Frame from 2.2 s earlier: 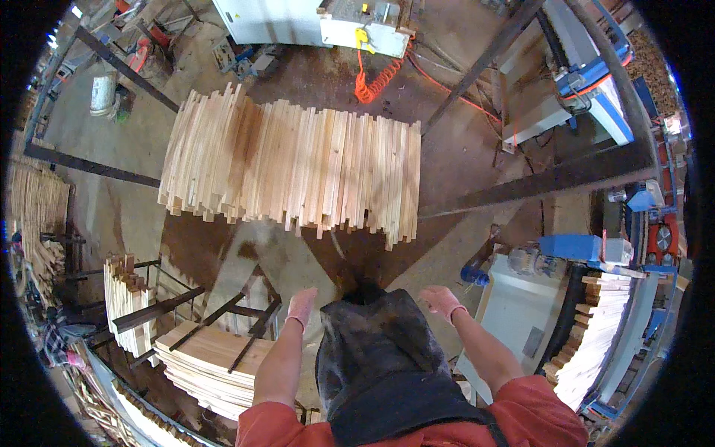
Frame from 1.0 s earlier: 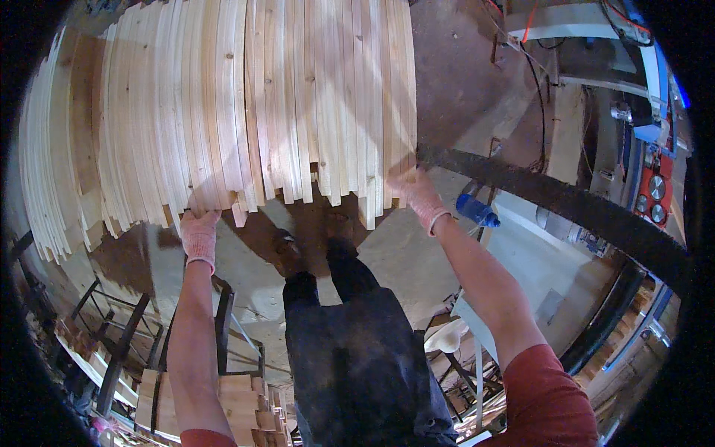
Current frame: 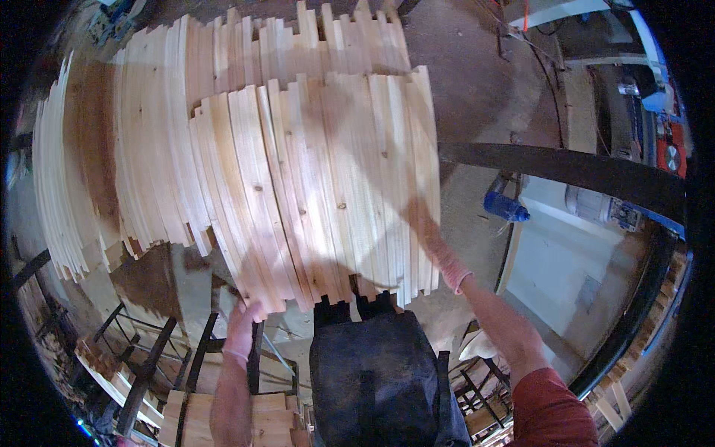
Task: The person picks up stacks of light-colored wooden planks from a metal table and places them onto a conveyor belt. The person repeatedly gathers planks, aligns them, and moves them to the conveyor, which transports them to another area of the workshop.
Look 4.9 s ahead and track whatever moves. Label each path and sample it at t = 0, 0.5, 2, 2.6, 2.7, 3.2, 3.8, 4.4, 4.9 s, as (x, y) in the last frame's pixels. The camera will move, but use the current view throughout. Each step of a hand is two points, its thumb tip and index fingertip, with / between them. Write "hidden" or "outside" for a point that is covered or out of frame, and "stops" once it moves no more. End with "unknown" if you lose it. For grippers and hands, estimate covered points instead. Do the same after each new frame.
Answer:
wide bundle of light wooden planks: (318, 190) (321, 195) (325, 380) (603, 423) (611, 408) (559, 428) (525, 422) (536, 410) (539, 413)
left hand: (260, 305)/(258, 294) (222, 223)/(230, 216) (193, 410)/(192, 380) unknown
right hand: (419, 240)/(421, 218) (424, 181)/(414, 174) (531, 415)/(538, 368) outside/(594, 436) outside/(585, 436) outside (505, 439)/(505, 436) (527, 430)/(518, 429) (524, 432)/(514, 429)

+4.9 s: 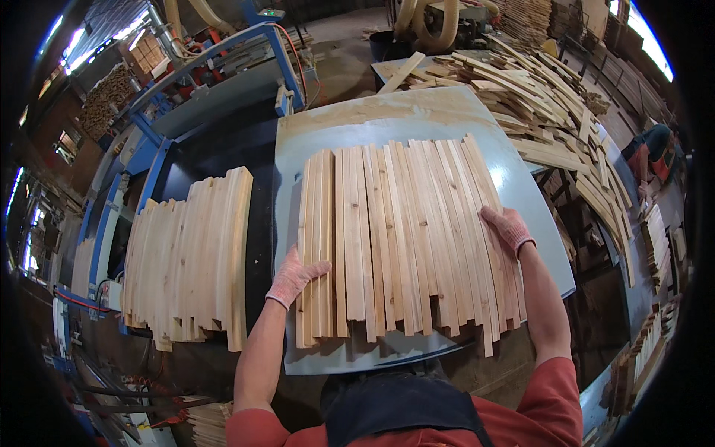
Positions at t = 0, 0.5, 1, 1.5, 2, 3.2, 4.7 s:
wide bundle of light wooden planks: (408, 237) (425, 231) (435, 229) (420, 233) stops
narrow bunch of light wooden planks: (316, 246) (307, 245) (250, 250) (247, 259) (247, 259) hidden hidden
left hand: (334, 266)/(318, 242) (316, 262)/(286, 224) (265, 277)/(244, 246) (196, 295)/(171, 274) (119, 293)/(100, 288) (307, 179)/(302, 162) (346, 233)/(343, 212)
right hand: (485, 210)/(495, 221) (486, 208)/(496, 216) (490, 210)/(508, 199) (350, 252)/(368, 215) (357, 268)/(361, 233) (386, 343)/(396, 312) (317, 324)/(324, 288)

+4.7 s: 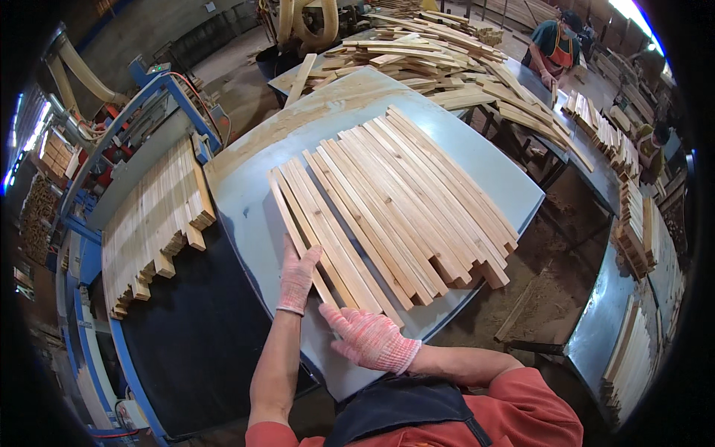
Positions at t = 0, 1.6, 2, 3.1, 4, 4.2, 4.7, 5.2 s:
wide bundle of light wooden planks: (391, 212) (345, 236) stops
left hand: (318, 245)/(304, 228) (272, 279)/(259, 267) (274, 280)/(277, 267) (442, 349)/(435, 351) (520, 238)/(518, 244) (503, 240)/(495, 244) (545, 181)/(545, 183) (578, 143)/(575, 144)
right hand: (339, 343)/(326, 305) (491, 264)/(506, 249) (463, 380)/(465, 381) (495, 398)/(492, 400) (562, 308)/(556, 316) (568, 293)/(564, 299) (593, 211)/(588, 217) (609, 179)/(604, 185)

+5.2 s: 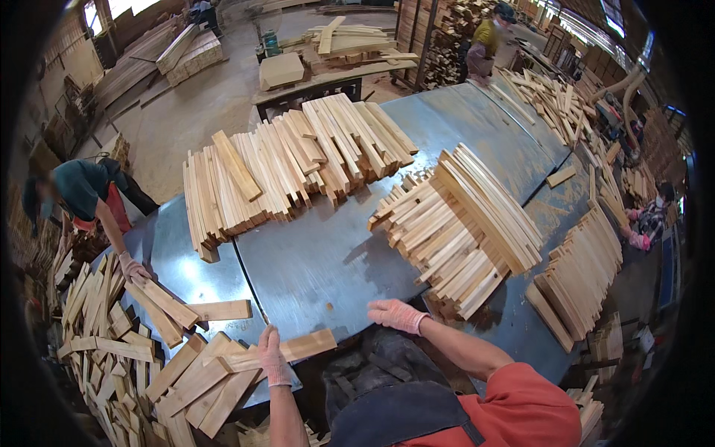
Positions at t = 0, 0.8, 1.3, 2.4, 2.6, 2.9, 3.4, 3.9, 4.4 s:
uneven bundle of light wooden planks: (338, 136) (336, 132) (336, 132) (324, 127) (305, 155) (260, 257) outside hidden hidden
left hand: (274, 333)/(272, 326) (304, 171)/(288, 172) (312, 147)/(296, 147) (308, 146)/(281, 135) (298, 185)/(258, 170) (265, 291)/(211, 288) unknown
right hand: (370, 316)/(371, 310) (369, 140)/(377, 136) (354, 132)/(369, 134) (343, 139)/(355, 140) (345, 167)/(347, 163) (304, 239)/(305, 228) outside outside unknown

